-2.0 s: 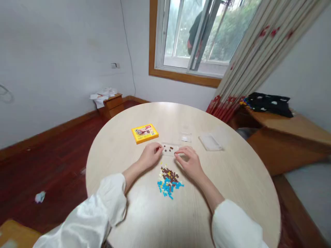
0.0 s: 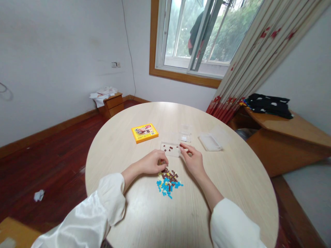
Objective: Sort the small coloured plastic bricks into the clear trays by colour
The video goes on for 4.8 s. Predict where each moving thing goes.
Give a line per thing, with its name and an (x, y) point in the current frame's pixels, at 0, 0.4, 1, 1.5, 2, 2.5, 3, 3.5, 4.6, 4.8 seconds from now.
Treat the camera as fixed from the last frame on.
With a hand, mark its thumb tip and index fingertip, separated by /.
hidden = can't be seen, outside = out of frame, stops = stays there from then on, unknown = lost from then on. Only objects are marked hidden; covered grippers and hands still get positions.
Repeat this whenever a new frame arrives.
small brown brick: hidden (162, 166) (162, 167) (161, 165) (161, 163) (162, 159) (160, 146) (161, 148) hidden hidden
small brown brick: hidden hidden hidden (163, 171) (163, 170) (164, 170) (165, 169) (169, 165) (176, 146) (175, 146)
left hand: (165, 165)/(167, 167) (158, 166)/(163, 167) (156, 167)/(162, 170) (157, 164)/(161, 166) (158, 162)/(161, 163) (158, 158)/(161, 160) (160, 148)/(163, 141) (159, 149)/(162, 149) (161, 168)/(165, 169) (161, 168)/(165, 170)
right hand: (181, 148)/(179, 144) (183, 149)/(178, 146) (168, 172)/(166, 170) (165, 172)/(164, 172) (165, 171)/(163, 172) (167, 171)/(164, 172) (168, 172)/(165, 173) (173, 167)/(169, 167) (177, 149)/(174, 146) (170, 160)/(168, 160)

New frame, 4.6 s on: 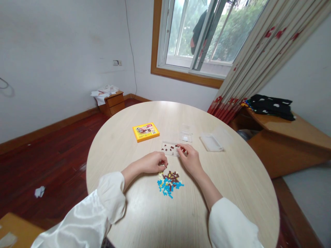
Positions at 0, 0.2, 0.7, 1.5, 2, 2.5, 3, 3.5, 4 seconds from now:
small brown brick: (167, 165) (166, 166) (166, 166) (160, 145) hidden hidden hidden hidden hidden
small brown brick: hidden hidden hidden hidden (168, 172) (167, 173) (168, 171) (170, 165) hidden
left hand: (162, 167)/(166, 169) (162, 168)/(165, 169) (163, 167)/(166, 170) (163, 147)/(165, 143) (166, 153)/(161, 157) stops
right hand: (178, 149)/(176, 146) (171, 160)/(169, 160) (170, 161)/(170, 162) (171, 162)/(169, 163) (172, 172)/(167, 174) (172, 174)/(165, 175) (172, 171)/(170, 175) (173, 165)/(171, 168) (172, 169)/(166, 169)

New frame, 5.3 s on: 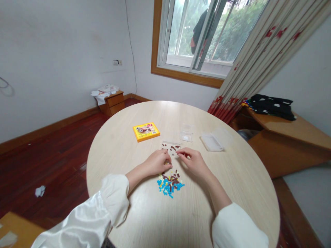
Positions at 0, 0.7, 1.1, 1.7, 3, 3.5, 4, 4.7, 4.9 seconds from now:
small brown brick: hidden (175, 171) (175, 160) (175, 152) hidden hidden hidden hidden hidden
small brown brick: hidden hidden hidden (163, 166) (162, 168) (163, 147) (165, 146) hidden hidden
small brown brick: hidden hidden hidden hidden (172, 164) (169, 167) (182, 144) hidden hidden
left hand: (171, 166)/(171, 165) (165, 148)/(167, 141) (162, 150)/(159, 156) (162, 166)/(160, 168) (158, 167)/(161, 172) (160, 149)/(163, 149) (164, 146)/(165, 134) (166, 152)/(166, 154) (167, 152)/(166, 155)
right hand: (178, 154)/(175, 154) (178, 170)/(174, 173) (177, 159)/(175, 161) (176, 154)/(173, 154) (180, 150)/(177, 150) (171, 168)/(168, 169) (184, 146)/(181, 147) (180, 176)/(173, 177) (182, 179)/(171, 176)

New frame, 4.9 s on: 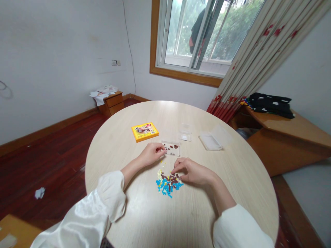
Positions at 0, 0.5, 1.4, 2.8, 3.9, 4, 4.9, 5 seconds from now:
small brown brick: hidden (174, 175) (177, 169) hidden hidden hidden hidden hidden
small brown brick: hidden hidden hidden (172, 176) (173, 161) (176, 153) hidden hidden
left hand: (166, 151)/(165, 154) (165, 151)/(165, 155) (165, 151)/(164, 155) (163, 155)/(163, 157) (163, 154)/(162, 157) (164, 155)/(163, 157) (162, 174)/(165, 175) (161, 175)/(165, 175)
right hand: (181, 178)/(170, 176) (179, 176)/(173, 178) (179, 170)/(176, 172) (177, 178)/(170, 179) (175, 163)/(173, 163) (178, 154)/(176, 154) (172, 170)/(170, 172) (172, 177)/(169, 178)

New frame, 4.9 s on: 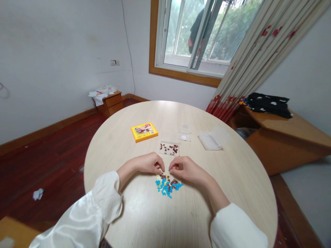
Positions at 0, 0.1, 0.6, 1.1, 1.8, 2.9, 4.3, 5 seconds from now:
small brown brick: hidden (169, 176) (168, 176) (178, 148) hidden hidden hidden hidden
small brown brick: hidden (164, 174) (163, 173) (164, 168) (165, 147) hidden hidden hidden
small brown brick: hidden hidden hidden hidden hidden (163, 175) (163, 146) hidden
left hand: (161, 175)/(164, 175) (160, 176)/(165, 176) (158, 172)/(162, 176) (161, 168)/(164, 171) (163, 147)/(166, 147) (161, 176)/(163, 178) (163, 147)/(163, 149) (167, 149)/(165, 135)
right hand: (172, 170)/(169, 172) (172, 177)/(168, 178) (172, 177)/(168, 180) (179, 148)/(177, 149) (171, 174)/(169, 176) (175, 176)/(169, 178) (179, 178)/(172, 178) (178, 179)/(173, 179)

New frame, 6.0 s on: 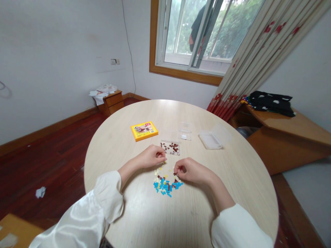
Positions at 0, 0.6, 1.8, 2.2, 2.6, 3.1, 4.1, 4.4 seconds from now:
small brown brick: (175, 174) (175, 173) (182, 142) hidden hidden hidden hidden hidden
small brown brick: hidden hidden (159, 176) (159, 176) (159, 175) (158, 174) (161, 147) hidden
small brown brick: hidden hidden hidden hidden hidden (164, 177) (173, 151) (179, 144)
left hand: (166, 159)/(163, 162) (165, 158)/(163, 161) (160, 173)/(161, 173) (159, 178)/(160, 177) (157, 177)/(159, 177) (156, 175)/(159, 177) (162, 146)/(156, 153) (164, 169)/(156, 167)
right hand: (181, 174)/(175, 177) (180, 174)/(174, 177) (181, 145)/(180, 141) (183, 144)/(181, 141) (175, 155)/(172, 155) (169, 180)/(162, 180) (174, 153)/(172, 154) (180, 144)/(178, 144)

